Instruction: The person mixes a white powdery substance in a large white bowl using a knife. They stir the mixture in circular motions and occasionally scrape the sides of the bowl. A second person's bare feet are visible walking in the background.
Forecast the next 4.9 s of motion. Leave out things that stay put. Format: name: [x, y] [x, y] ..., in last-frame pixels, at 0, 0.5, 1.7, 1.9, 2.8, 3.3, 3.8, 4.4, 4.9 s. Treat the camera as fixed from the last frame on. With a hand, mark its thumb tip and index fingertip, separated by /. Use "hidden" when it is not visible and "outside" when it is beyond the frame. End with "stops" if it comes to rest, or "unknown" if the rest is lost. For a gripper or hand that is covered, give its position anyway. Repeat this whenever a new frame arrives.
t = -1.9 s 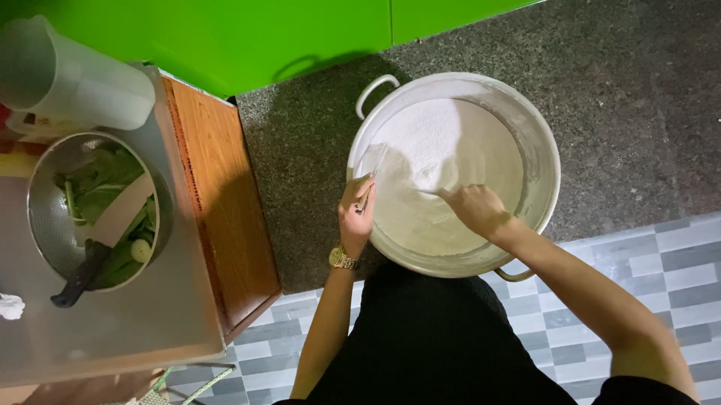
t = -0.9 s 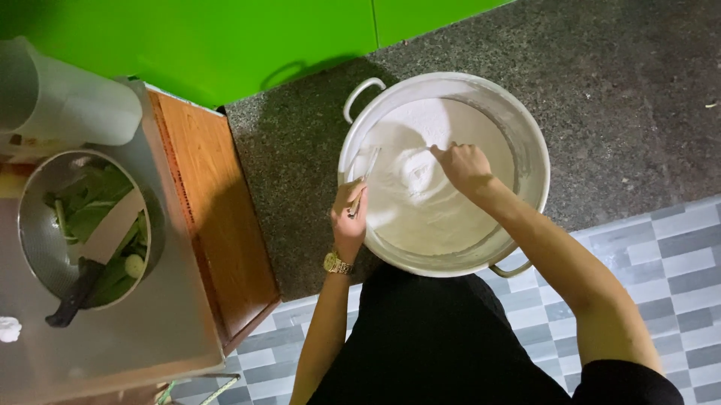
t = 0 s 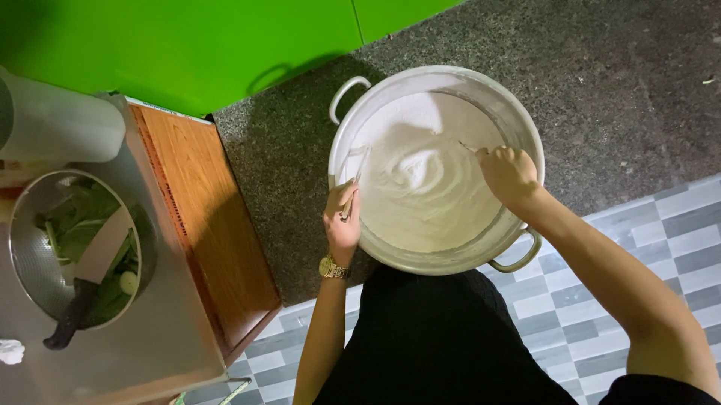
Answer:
metal stirring utensil: [469, 147] [477, 177] [396, 189] [393, 174] [472, 189] [411, 187] [453, 156] [409, 189] [465, 143]
right hand: [496, 166]/[491, 163] [497, 191]/[499, 199] [428, 199]/[401, 190] [426, 186]/[400, 181] [492, 197]/[496, 204] [443, 196]/[419, 190] [486, 172]/[475, 172] [439, 200]/[424, 196] [484, 159]/[481, 168]

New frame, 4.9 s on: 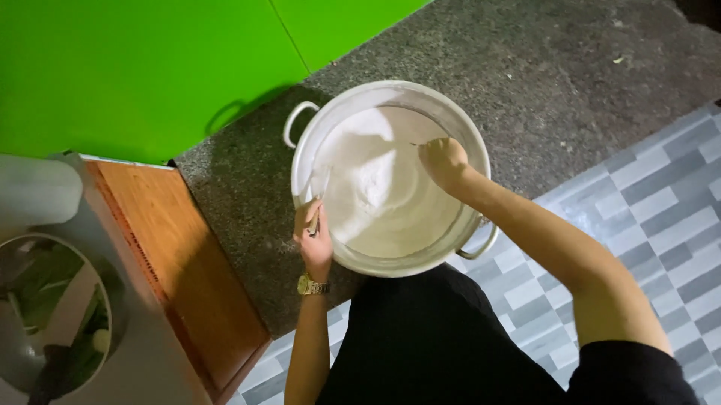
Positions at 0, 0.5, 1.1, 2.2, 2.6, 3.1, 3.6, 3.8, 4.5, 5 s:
metal stirring utensil: [416, 145] [402, 234] [400, 129] [364, 133] [456, 173] [341, 184] [439, 155] [433, 221] [395, 140] [393, 224]
small clear plastic container: [318, 186] [322, 173] [297, 190] [303, 194] stops
right hand: [436, 156]/[435, 165] [414, 231]/[417, 236] [421, 138]/[422, 144] [384, 142]/[386, 149] [461, 182]/[466, 191] [344, 185]/[361, 191] [460, 168]/[459, 179] [445, 226]/[449, 229] [402, 150]/[413, 161] [411, 226]/[418, 235]

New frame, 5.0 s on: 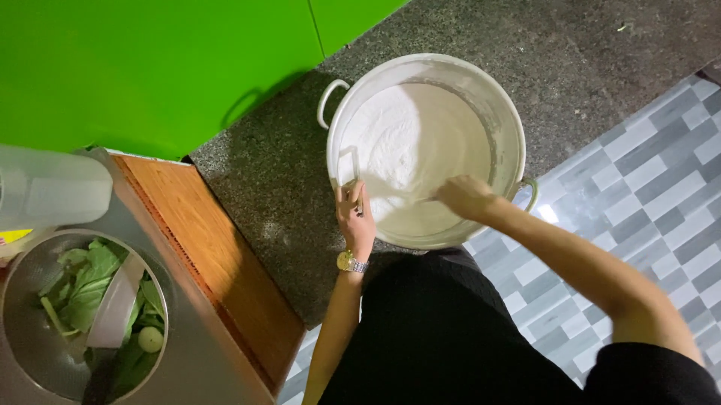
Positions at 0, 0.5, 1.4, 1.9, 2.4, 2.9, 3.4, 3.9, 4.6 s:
metal stirring utensil: [426, 199] [409, 127] [410, 136] [413, 176] [427, 158] [420, 148] [417, 151] [432, 188] [389, 137]
right hand: [445, 199]/[452, 207] [424, 138]/[433, 146] [425, 147]/[434, 157] [437, 186]/[440, 194] [453, 169]/[446, 167] [446, 162]/[437, 155] [440, 164]/[438, 162] [456, 197]/[465, 204] [407, 147]/[411, 149]

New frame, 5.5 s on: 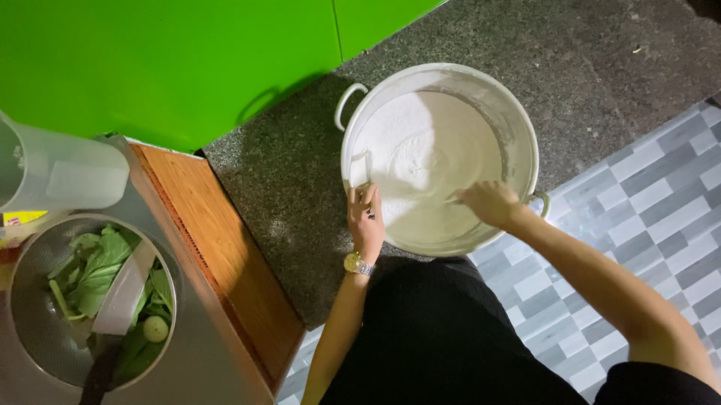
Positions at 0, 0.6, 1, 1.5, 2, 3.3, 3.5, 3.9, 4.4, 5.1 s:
metal stirring utensil: [449, 200] [437, 129] [480, 187] [400, 193] [439, 124] [388, 137] [411, 117] [489, 138] [428, 221] [410, 114]
right hand: [467, 208]/[478, 214] [446, 143]/[460, 154] [496, 193]/[502, 202] [419, 194]/[411, 192] [459, 133]/[460, 138] [411, 144]/[415, 151] [436, 131]/[436, 136] [513, 151]/[517, 153] [446, 216]/[451, 221] [434, 127]/[429, 131]

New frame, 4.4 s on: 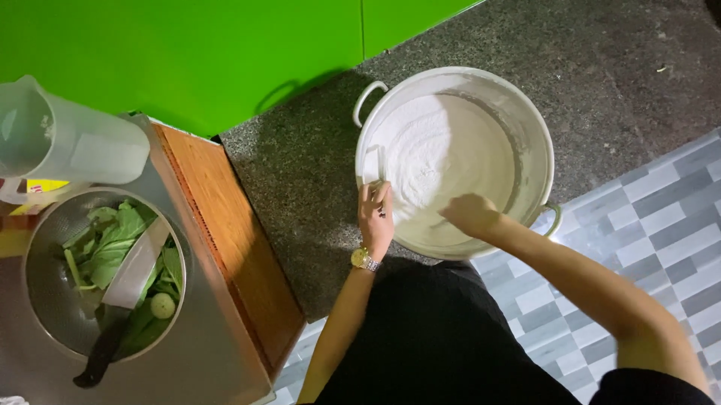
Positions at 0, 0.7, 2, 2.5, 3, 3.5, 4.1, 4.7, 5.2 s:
metal stirring utensil: [436, 222] [426, 114] [408, 143] [484, 139] [467, 207] [413, 173] [483, 142] [438, 202] [436, 147]
right hand: [454, 218]/[458, 223] [449, 128]/[444, 132] [413, 148]/[431, 164] [506, 155]/[506, 158] [490, 213]/[494, 221] [436, 181]/[434, 183] [505, 163]/[504, 158] [462, 208]/[466, 213] [455, 158]/[457, 170]

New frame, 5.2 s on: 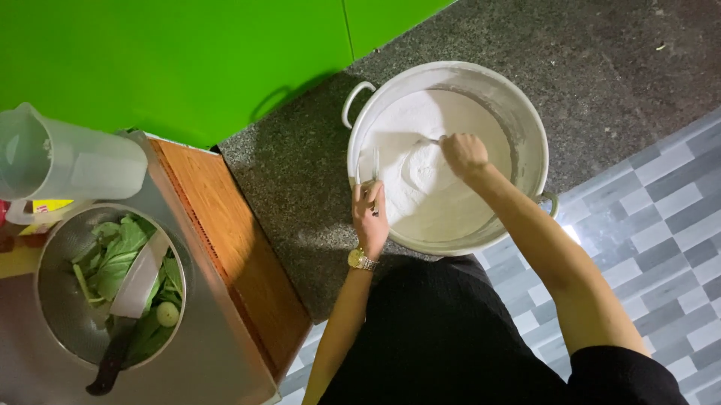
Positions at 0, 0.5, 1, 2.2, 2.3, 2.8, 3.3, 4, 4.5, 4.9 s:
metal stirring utensil: [431, 141] [480, 166] [422, 186] [432, 177] [435, 164] [448, 185] [449, 181] [451, 193] [400, 167] [444, 124]
right hand: [452, 151]/[454, 163] [502, 177]/[502, 187] [446, 195]/[450, 201] [454, 187]/[458, 194] [459, 180]/[462, 187] [471, 201]/[479, 210] [478, 194]/[480, 204] [475, 202]/[480, 210] [419, 171]/[423, 178] [465, 135]/[468, 142]

